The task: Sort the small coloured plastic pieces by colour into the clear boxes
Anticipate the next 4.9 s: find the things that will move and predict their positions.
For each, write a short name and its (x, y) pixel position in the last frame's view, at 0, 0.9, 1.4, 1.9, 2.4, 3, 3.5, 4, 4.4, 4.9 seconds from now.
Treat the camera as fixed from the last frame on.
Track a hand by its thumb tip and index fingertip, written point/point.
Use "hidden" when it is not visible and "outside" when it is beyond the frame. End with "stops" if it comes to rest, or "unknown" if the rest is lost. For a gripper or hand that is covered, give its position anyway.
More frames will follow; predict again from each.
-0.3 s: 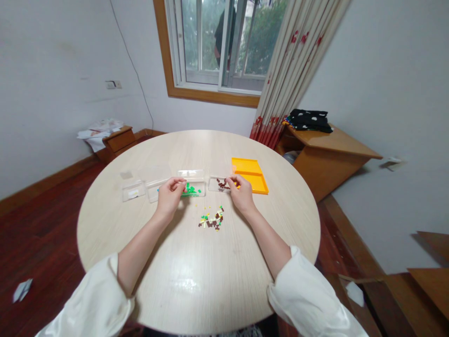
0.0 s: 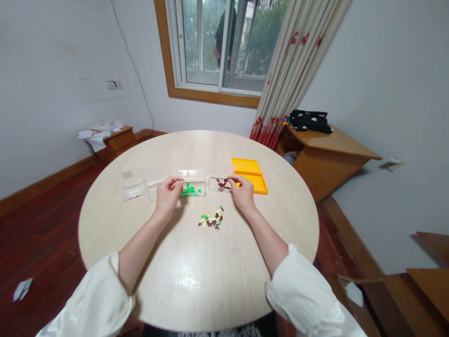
left hand: (185, 182)/(184, 181) (196, 202)/(199, 204) (196, 205)/(199, 208) (196, 190)/(195, 190) (197, 189)/(194, 186) (197, 190)/(194, 185) (199, 192)/(194, 189) (196, 196)/(198, 194) (198, 198)/(200, 195) (199, 198)/(203, 196)
right hand: (230, 179)/(227, 178) (208, 204)/(205, 205) (205, 208)/(203, 210) (207, 207)/(204, 209) (208, 199)/(204, 201) (218, 183)/(221, 181) (216, 185)/(219, 183) (212, 187)/(215, 186) (211, 190)/(213, 188) (207, 194)/(207, 192)

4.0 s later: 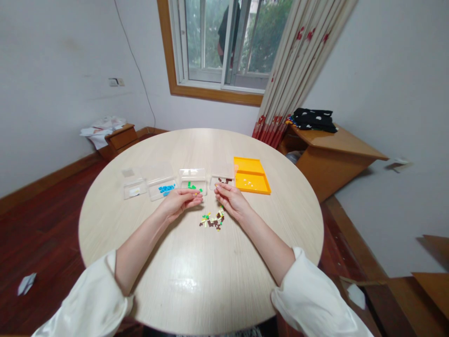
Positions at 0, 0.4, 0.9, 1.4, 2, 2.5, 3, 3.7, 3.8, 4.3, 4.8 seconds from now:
right hand: (214, 187)/(217, 185) (213, 190)/(215, 187) (208, 194)/(209, 192) (206, 198)/(205, 197) (205, 200)/(204, 196) (203, 203)/(203, 199) (203, 200)/(205, 197) (207, 197)/(208, 191) (208, 197)/(208, 191) (206, 199)/(206, 192) (202, 202)/(203, 198)

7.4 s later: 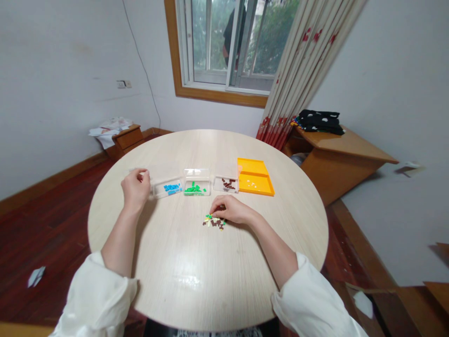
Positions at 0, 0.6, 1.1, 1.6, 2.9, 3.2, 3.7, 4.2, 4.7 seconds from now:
small yellow plastic piece: (210, 214) (211, 205) (207, 202) hidden hidden hidden hidden hidden hidden
small yellow plastic piece: hidden hidden hidden (205, 219) (207, 204) (205, 203) hidden hidden hidden
left hand: (148, 173)/(149, 173) (188, 184)/(187, 189) (207, 206)/(207, 206) (160, 173)/(162, 170) (179, 181)/(179, 188) (203, 199)/(199, 208) (188, 186)/(187, 190) (137, 185)/(138, 184) (194, 190)/(192, 195)
right hand: (213, 216)/(210, 217) (212, 205)/(212, 204) (206, 205)/(210, 204) (210, 219)/(206, 221) (212, 206)/(207, 206) (208, 203)/(209, 201) (206, 208)/(206, 205) (207, 213)/(208, 214) (209, 201)/(206, 198)

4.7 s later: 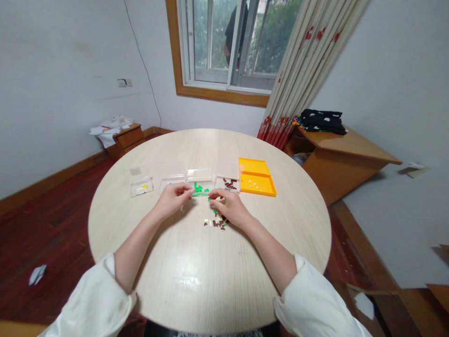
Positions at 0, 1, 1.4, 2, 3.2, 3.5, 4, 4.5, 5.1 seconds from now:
left hand: (195, 190)/(193, 195) (143, 182)/(143, 182) (145, 179)/(143, 175) (209, 198)/(207, 207) (149, 190)/(148, 189) (148, 183)/(146, 184) (191, 181)/(193, 183) (198, 181)/(193, 192) (209, 190)/(203, 198)
right hand: (211, 201)/(207, 198) (215, 213)/(215, 214) (216, 208)/(213, 212) (210, 202)/(207, 202) (216, 197)/(211, 198) (216, 196)/(211, 196) (210, 183)/(206, 182) (228, 200)/(223, 202) (230, 207)/(224, 210)

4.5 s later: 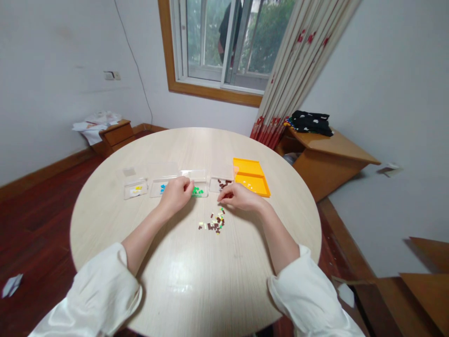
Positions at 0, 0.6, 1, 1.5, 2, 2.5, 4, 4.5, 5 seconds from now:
small yellow plastic piece: hidden (219, 209) (215, 202) (210, 201) hidden hidden hidden hidden hidden
left hand: (192, 183)/(187, 195) (203, 193)/(197, 201) (209, 194)/(209, 202) (210, 201)/(214, 201) (149, 169)/(152, 173) (132, 190)/(135, 188) (206, 204)/(207, 204) (201, 201)/(197, 202) (131, 166)/(123, 178)
right hand: (223, 203)/(218, 205) (226, 209)/(219, 212) (220, 203)/(215, 205) (214, 200)/(208, 201) (222, 206)/(217, 210) (222, 216)/(216, 219) (207, 202)/(202, 204) (210, 207)/(210, 207) (229, 219)/(221, 222)

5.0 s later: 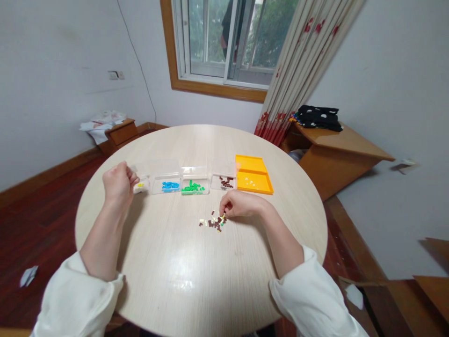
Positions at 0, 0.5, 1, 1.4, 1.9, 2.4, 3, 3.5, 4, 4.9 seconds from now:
small yellow plastic piece: (224, 217) (220, 213) (209, 194) (205, 197) hidden hidden hidden hidden hidden hidden
left hand: (131, 163)/(123, 174) (132, 179)/(135, 180) (161, 171)/(154, 182) (203, 197)/(206, 196) (154, 173)/(155, 179) (130, 179)/(129, 185) (129, 180)/(127, 184) (198, 192)/(200, 189) (203, 193)/(206, 194) (132, 178)/(132, 186)
right hand: (229, 216)/(221, 219) (224, 212)/(221, 215) (212, 195)/(211, 195) (209, 197)/(208, 197) (215, 222)/(214, 222) (222, 234)/(218, 233) (218, 224)/(216, 229) (204, 192)/(203, 195) (202, 189)/(202, 195) (217, 197)/(215, 200)

